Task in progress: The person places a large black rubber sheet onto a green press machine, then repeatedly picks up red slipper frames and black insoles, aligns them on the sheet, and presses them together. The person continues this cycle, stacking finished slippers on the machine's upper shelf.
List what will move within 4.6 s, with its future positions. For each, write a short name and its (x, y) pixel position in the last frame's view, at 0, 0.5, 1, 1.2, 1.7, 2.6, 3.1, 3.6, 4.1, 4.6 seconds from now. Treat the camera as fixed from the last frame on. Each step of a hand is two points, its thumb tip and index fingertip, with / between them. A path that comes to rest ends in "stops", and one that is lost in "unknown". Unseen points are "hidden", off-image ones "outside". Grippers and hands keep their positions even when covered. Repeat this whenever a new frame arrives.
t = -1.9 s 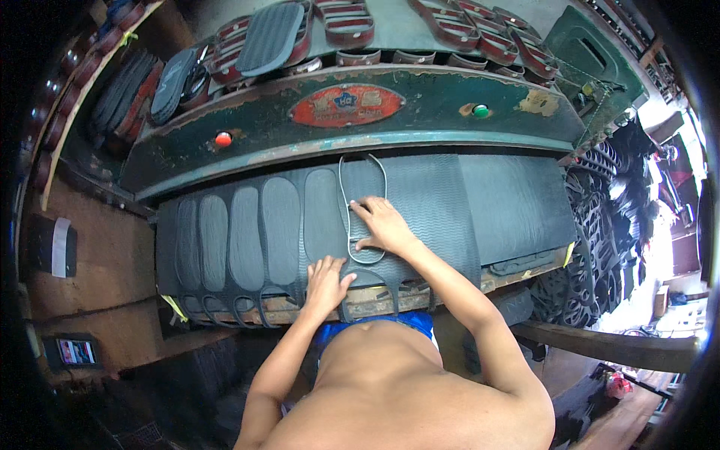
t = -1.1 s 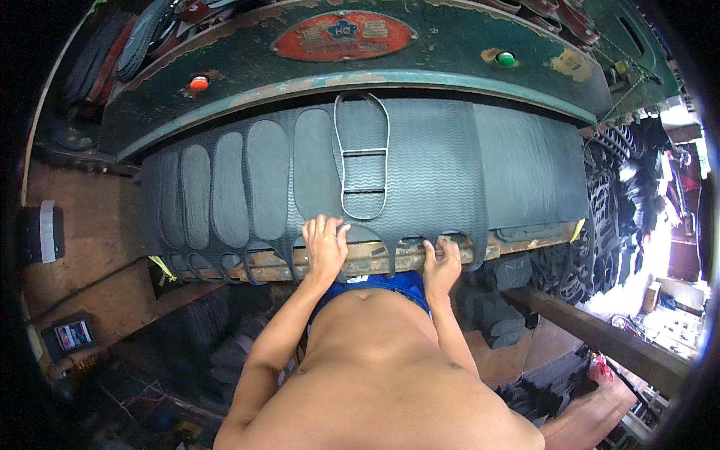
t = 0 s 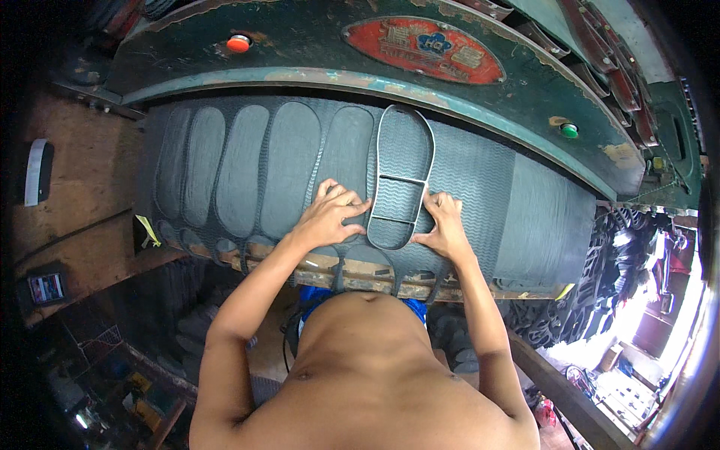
large black rubber sheet with cutouts: (338, 180) (338, 180) (338, 180) (338, 180) (338, 180) (338, 180) (302, 161) (312, 158) (320, 152) (327, 151)
sliding press table with grey mat: (371, 200) (371, 200) (371, 200) (371, 200) (371, 200) (371, 200) (343, 185) (366, 185) (373, 188) (390, 187)
left hand: (361, 233)/(370, 206) (355, 222)/(365, 189) (219, 61)/(203, 43) (236, 51)/(196, 40) (246, 51)/(202, 46) (279, 157)/(260, 131) (313, 194)/(310, 188) (306, 189)/(302, 191) (304, 190)/(295, 181) (297, 181)/(288, 178)
right hand: (412, 245)/(423, 190) (430, 231)/(436, 185) (597, 133)/(626, 136) (595, 147)/(630, 154) (601, 157)/(632, 162) (603, 173)/(624, 172) (428, 240)/(457, 225) (413, 242)/(440, 223) (398, 230)/(431, 205) (399, 229)/(426, 201)

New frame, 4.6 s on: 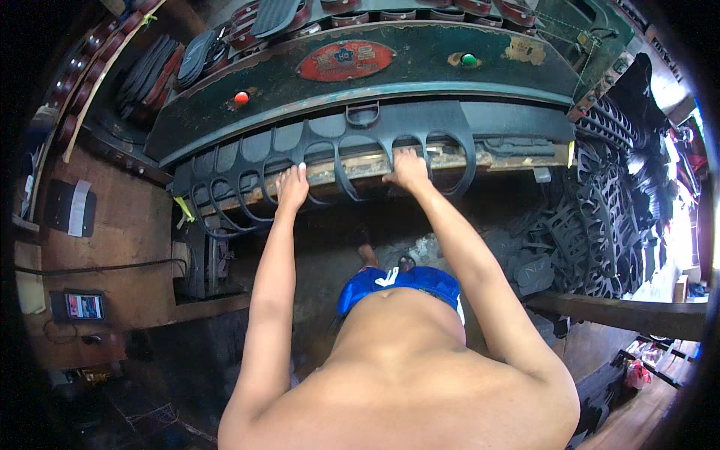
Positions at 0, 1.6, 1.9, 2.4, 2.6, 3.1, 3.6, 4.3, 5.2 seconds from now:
red metal sole-shaped cutting die: (362, 115) (475, 153) (511, 168) (461, 224) (447, 228) (397, 152) (403, 161) (408, 173) (411, 185)
large black rubber sheet with cutouts: (321, 152) (352, 158) stops
sliding press table with grey mat: (366, 152) (406, 165) stops
black textured rubber sole: hidden (317, 60) outside (241, 84) stops
left hand: (303, 167)/(298, 174) (239, 79)/(235, 80) (243, 23)/(243, 27) (414, 173)/(423, 204) (411, 181)/(420, 209) (430, 177)/(420, 171) (391, 200)/(385, 168) (399, 209)/(389, 179) (314, 137)/(308, 126)
right hand: (386, 182)/(397, 155) (496, 173)/(506, 172) (498, 195)/(511, 190) (524, 167)/(522, 213) (499, 165)/(464, 179) (465, 186)/(477, 177) (439, 189)/(429, 147) (447, 195)/(426, 148) (475, 73)/(477, 53)

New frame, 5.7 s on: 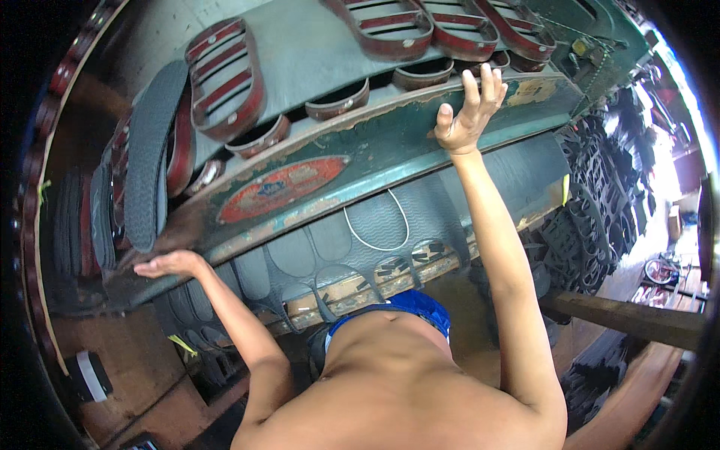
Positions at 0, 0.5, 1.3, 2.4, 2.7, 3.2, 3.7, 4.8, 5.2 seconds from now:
red metal sole-shaped cutting die: (376, 222) (376, 222) (376, 222) (376, 222) (376, 222) (376, 222) (376, 222) (399, 267) (389, 257)
large black rubber sheet with cutouts: (321, 259) (321, 259) (321, 259) (278, 294) (271, 290) (289, 293) (312, 326) stops
sliding press table with grey mat: (371, 256) (371, 256) (371, 256) (333, 269) (329, 265) (335, 262) (366, 296) stops
left hand: (150, 262)/(135, 264) (169, 300)/(152, 307) (167, 311)/(156, 297) (301, 300)/(297, 293) (295, 297)/(294, 290) (293, 300)/(291, 300) (315, 336)/(297, 332) (418, 351)/(408, 346) (415, 342)/(414, 328)
right hand: (440, 104)/(465, 69) (467, 154)/(494, 120) (461, 149)/(489, 114) (427, 263)/(439, 218) (419, 261)/(429, 216) (408, 263)/(415, 216) (417, 302)/(417, 286) (435, 218)/(434, 186) (411, 312)/(390, 265)

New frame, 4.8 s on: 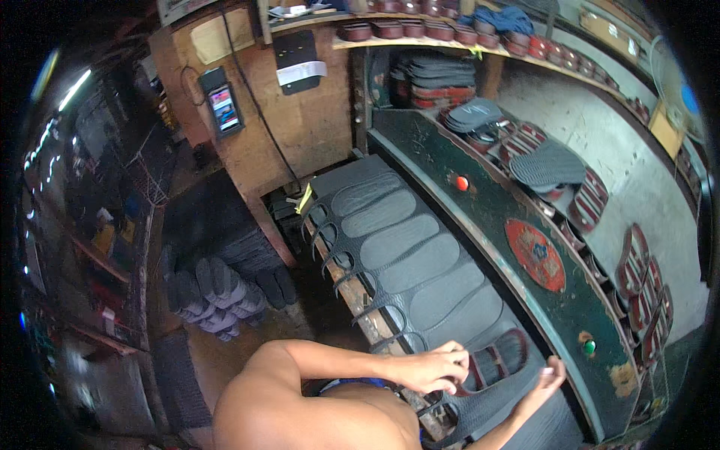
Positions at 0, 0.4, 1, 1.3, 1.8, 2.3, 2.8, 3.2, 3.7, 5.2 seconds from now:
red metal sole-shaped cutting die: (491, 362) (482, 357) (506, 374) (608, 369) (608, 260) (604, 246) stops
black textured rubber sole: hidden hidden (487, 369) (556, 238) (538, 161) hidden hidden hidden hidden hidden
stack of black rubber soles: (551, 163) (551, 163) (551, 163) (551, 163) (551, 163) (546, 169) (480, 335) (480, 385) (471, 396) (462, 382)
left hand: (449, 394)/(452, 384) (434, 394)/(456, 387) (465, 382)/(476, 370) (509, 196)/(510, 194) (518, 151)/(501, 145) (522, 165)/(518, 162) (406, 342)/(420, 319) (430, 404)/(458, 362) (427, 410)/(453, 378) (357, 298)/(356, 294)
right hand: (547, 367)/(561, 359) (450, 385)/(490, 356) (465, 401)/(510, 367) (573, 404)/(612, 376) (589, 282)/(619, 243) (585, 268)/(608, 235) (479, 398)/(475, 341) (460, 413)/(454, 380) (467, 420)/(460, 390) (483, 400)/(467, 371)

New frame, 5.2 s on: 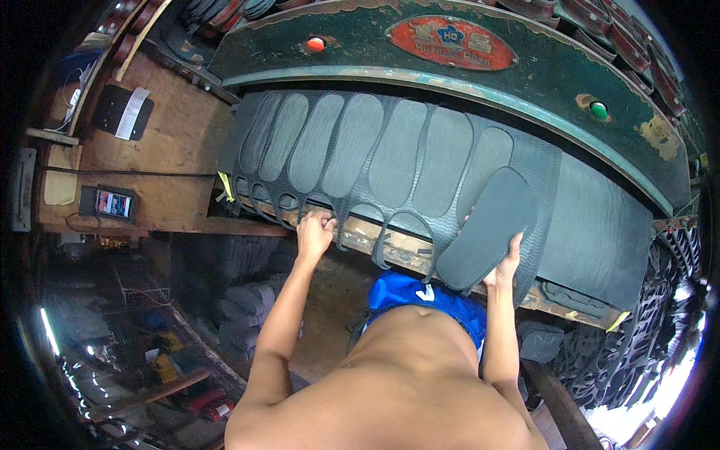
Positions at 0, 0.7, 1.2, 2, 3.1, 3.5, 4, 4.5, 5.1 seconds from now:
left hand: (331, 221)/(328, 217) (332, 217)/(326, 219) (324, 211)/(317, 211) (460, 217)/(459, 211) (465, 241)/(466, 237) (446, 253)/(446, 250) (374, 234)/(373, 231) outside outside
right hand: (523, 234)/(486, 210) (521, 235)/(483, 214) (515, 235)/(482, 218) (510, 231)/(476, 216) (508, 228)/(477, 213) (509, 227)/(478, 215) (521, 233)/(487, 215) (527, 236)/(496, 216) (528, 249)/(499, 223)

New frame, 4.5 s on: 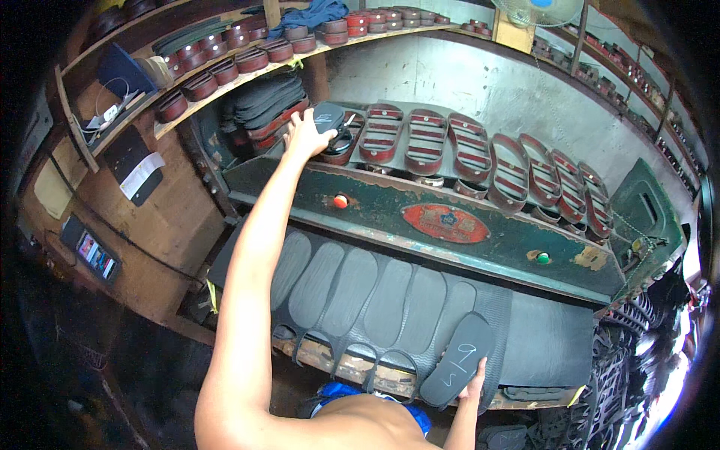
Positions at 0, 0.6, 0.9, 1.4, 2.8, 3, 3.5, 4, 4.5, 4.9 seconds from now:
stack of black soles marked 10/5: (326, 119) (308, 107) (285, 151) (367, 304) (362, 313) (361, 312) stops
left hand: (332, 134)/(308, 110) (290, 99)/(297, 114) (241, 169)/(289, 155) (353, 338)/(347, 299) (348, 345)/(342, 317) (346, 342)/(338, 314) (336, 329)/(332, 308) (335, 328)/(330, 307) (346, 347)/(338, 315) (336, 327)/(328, 305)

